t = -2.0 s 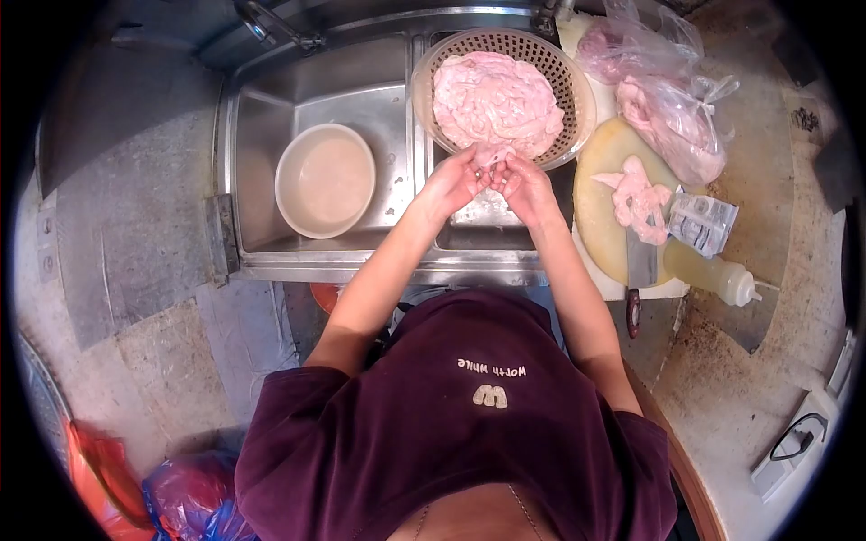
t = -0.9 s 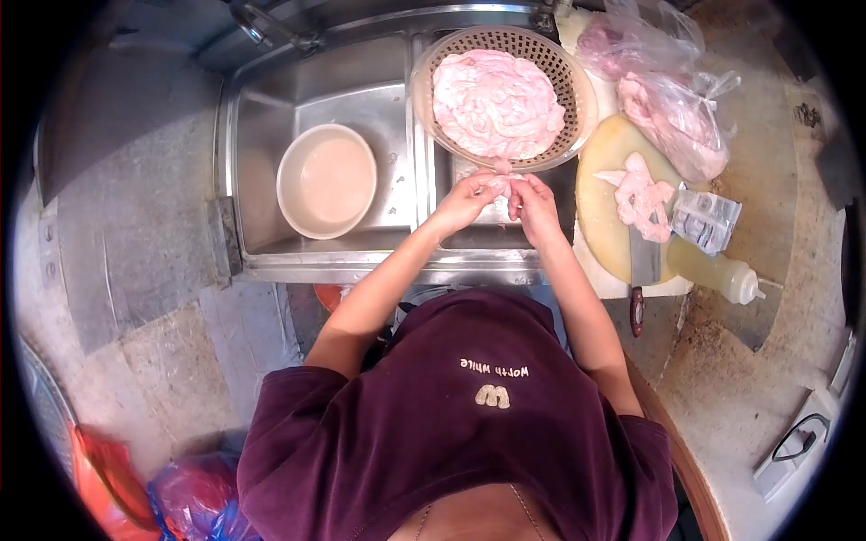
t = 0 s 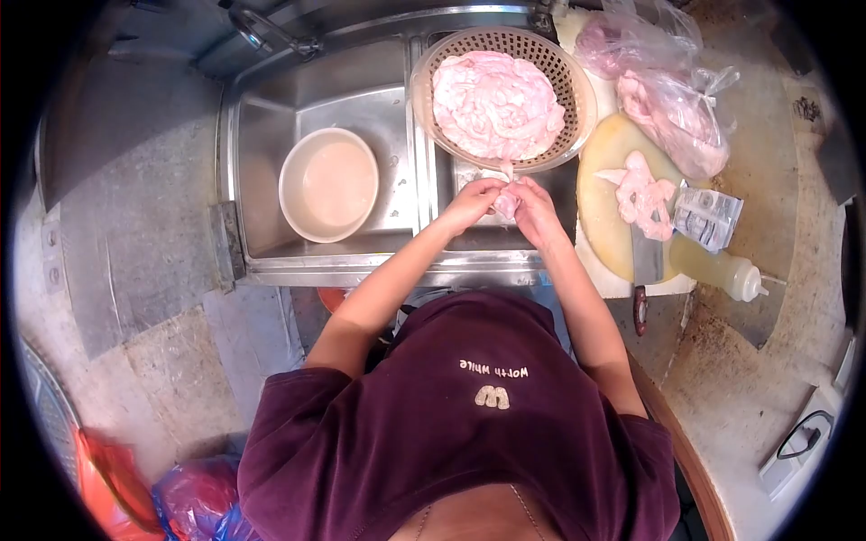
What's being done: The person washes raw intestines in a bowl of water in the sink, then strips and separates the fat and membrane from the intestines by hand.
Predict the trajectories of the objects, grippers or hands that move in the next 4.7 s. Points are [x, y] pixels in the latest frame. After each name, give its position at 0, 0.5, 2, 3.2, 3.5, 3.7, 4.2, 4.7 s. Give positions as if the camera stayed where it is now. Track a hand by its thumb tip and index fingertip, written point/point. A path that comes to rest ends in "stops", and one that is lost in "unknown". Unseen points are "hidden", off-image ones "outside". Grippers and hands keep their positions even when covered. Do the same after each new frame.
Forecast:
right hand: [513, 185]/[514, 184] [512, 193]/[510, 183] [505, 183]/[503, 184] [511, 191]/[500, 191] [506, 200]/[498, 204] [516, 194]/[509, 195] [518, 181]/[510, 184] [512, 192]/[505, 195]

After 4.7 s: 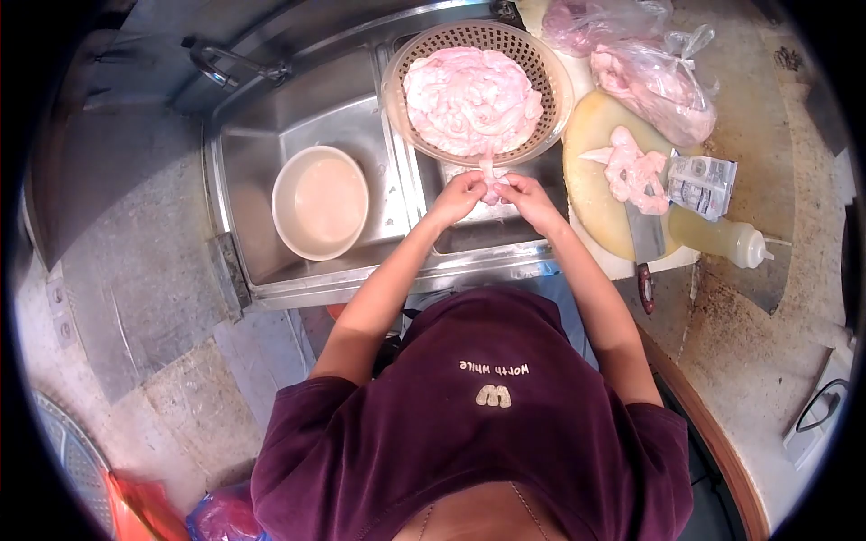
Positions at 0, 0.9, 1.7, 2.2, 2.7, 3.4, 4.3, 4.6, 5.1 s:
right hand: [496, 187]/[491, 191] [498, 192]/[488, 198] [507, 174]/[499, 175] [497, 182]/[487, 180] [509, 177]/[501, 175] [500, 189]/[493, 188] [498, 178]/[488, 174] [498, 191]/[490, 188] [493, 175]/[485, 173]

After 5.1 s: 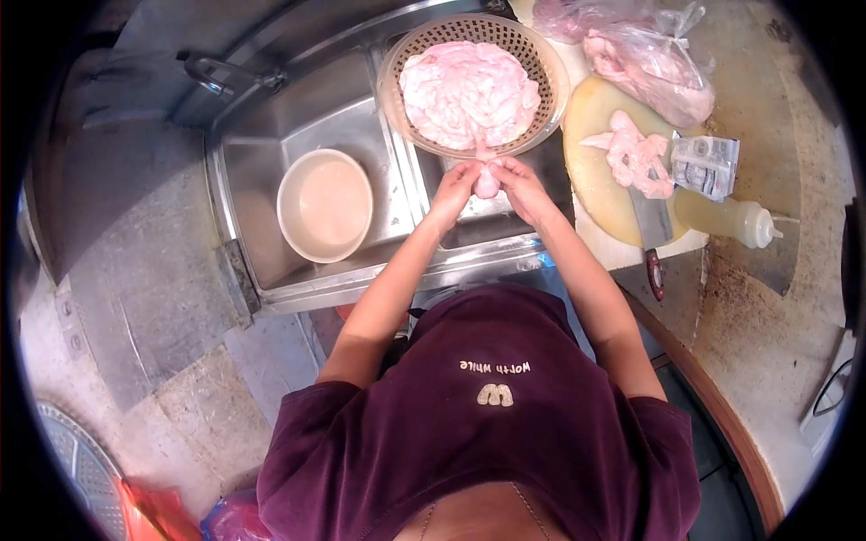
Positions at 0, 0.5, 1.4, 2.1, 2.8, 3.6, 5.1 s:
raw pink intestine strand: [486, 177] [485, 175] [493, 189] [508, 179] [524, 148] [545, 71] [454, 35]
left hand: [477, 165]/[487, 168] [483, 170]/[494, 173] [488, 156]/[493, 164] [482, 173]/[494, 161] [496, 175]/[510, 162] [462, 110]/[462, 95] outside
right hand: [493, 167]/[485, 165] [495, 176]/[491, 175] [492, 191]/[485, 192] [509, 174]/[509, 185] [522, 145]/[523, 153] [566, 24]/[562, 35] [513, 87]/[510, 97]

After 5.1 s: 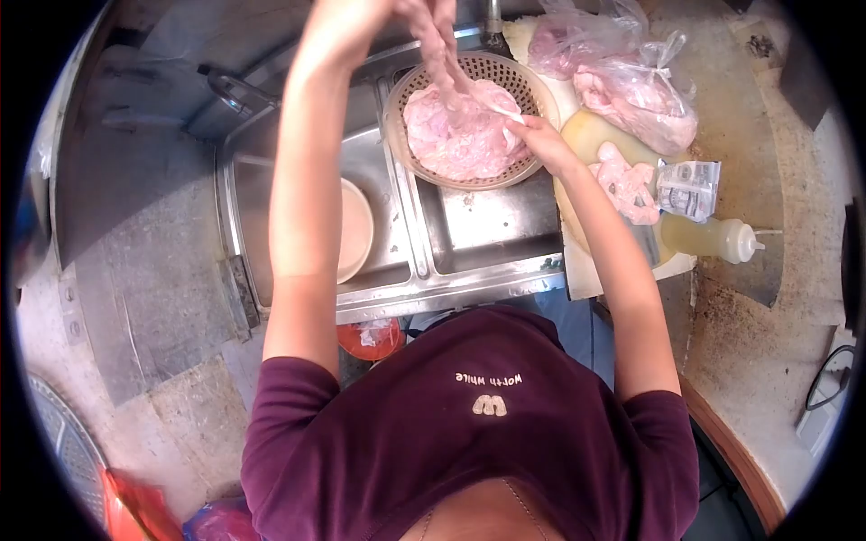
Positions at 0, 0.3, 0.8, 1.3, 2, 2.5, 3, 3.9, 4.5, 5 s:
raw pink intestine strand: [453, 74] [502, 136] [496, 152] [495, 162] [495, 192] [496, 181] [497, 193] [507, 204] [498, 206] [493, 206]
left hand: outside [478, 108]/[487, 108] [494, 155]/[494, 142] [488, 149]/[497, 156] [490, 186]/[494, 184] [486, 165]/[504, 167] [489, 193]/[500, 180] [502, 197]/[512, 201] [494, 198]/[505, 201] [485, 189]/[496, 190]
right hand: [506, 122]/[504, 131] [516, 129]/[509, 135] [502, 137]/[496, 143] [500, 161]/[500, 156] [505, 187]/[499, 187] [519, 183]/[511, 180] [507, 182]/[499, 183] [524, 188]/[522, 186] [505, 197]/[500, 197] [501, 210]/[496, 207]

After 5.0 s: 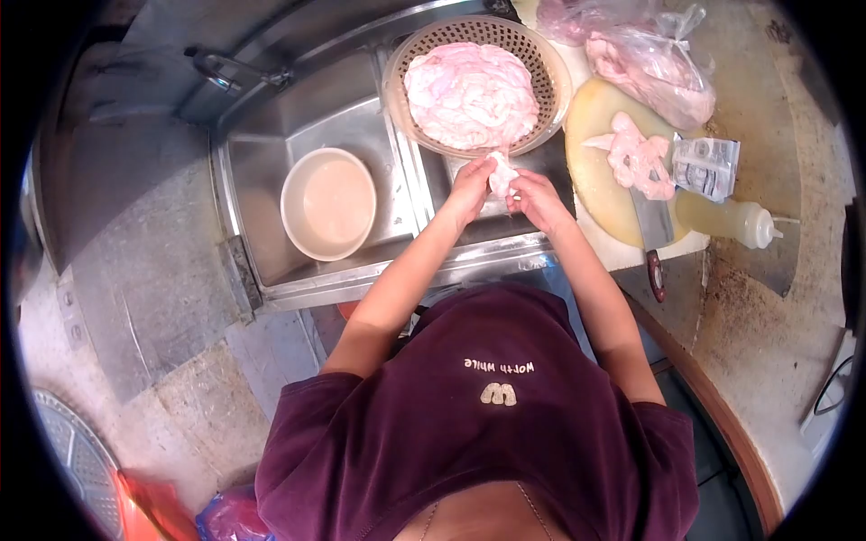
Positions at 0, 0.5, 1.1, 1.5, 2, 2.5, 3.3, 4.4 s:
left hand: [493, 159]/[504, 159] [510, 180]/[517, 188] [487, 166]/[496, 170] [498, 189]/[504, 190] [490, 188]/[495, 175] [482, 185]/[484, 169] [506, 143]/[490, 152] [500, 175]/[495, 173]

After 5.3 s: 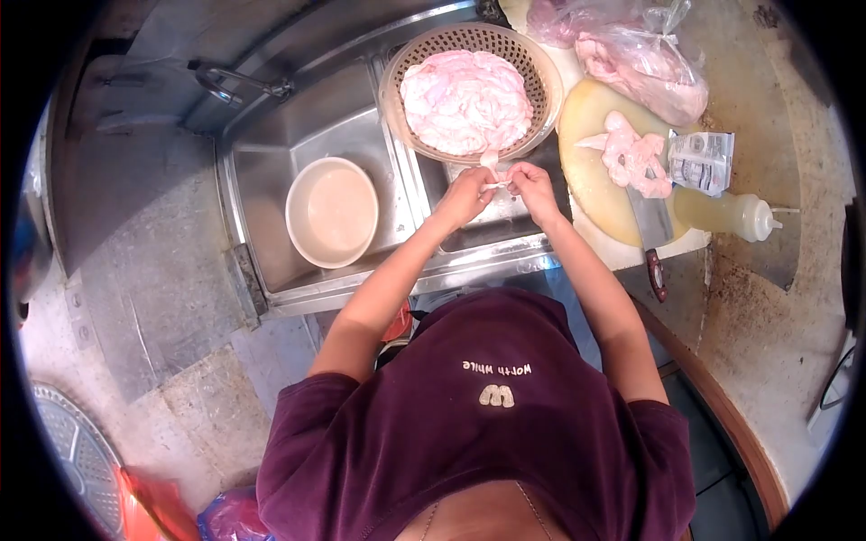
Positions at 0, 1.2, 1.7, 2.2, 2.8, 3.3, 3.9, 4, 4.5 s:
left hand: [493, 192]/[491, 180] [498, 169]/[494, 151] [502, 187]/[501, 177] [500, 195]/[502, 183] [495, 162]/[493, 151] [497, 175]/[494, 165] [497, 189]/[498, 178] [492, 178]/[492, 164] [489, 165]/[487, 153]

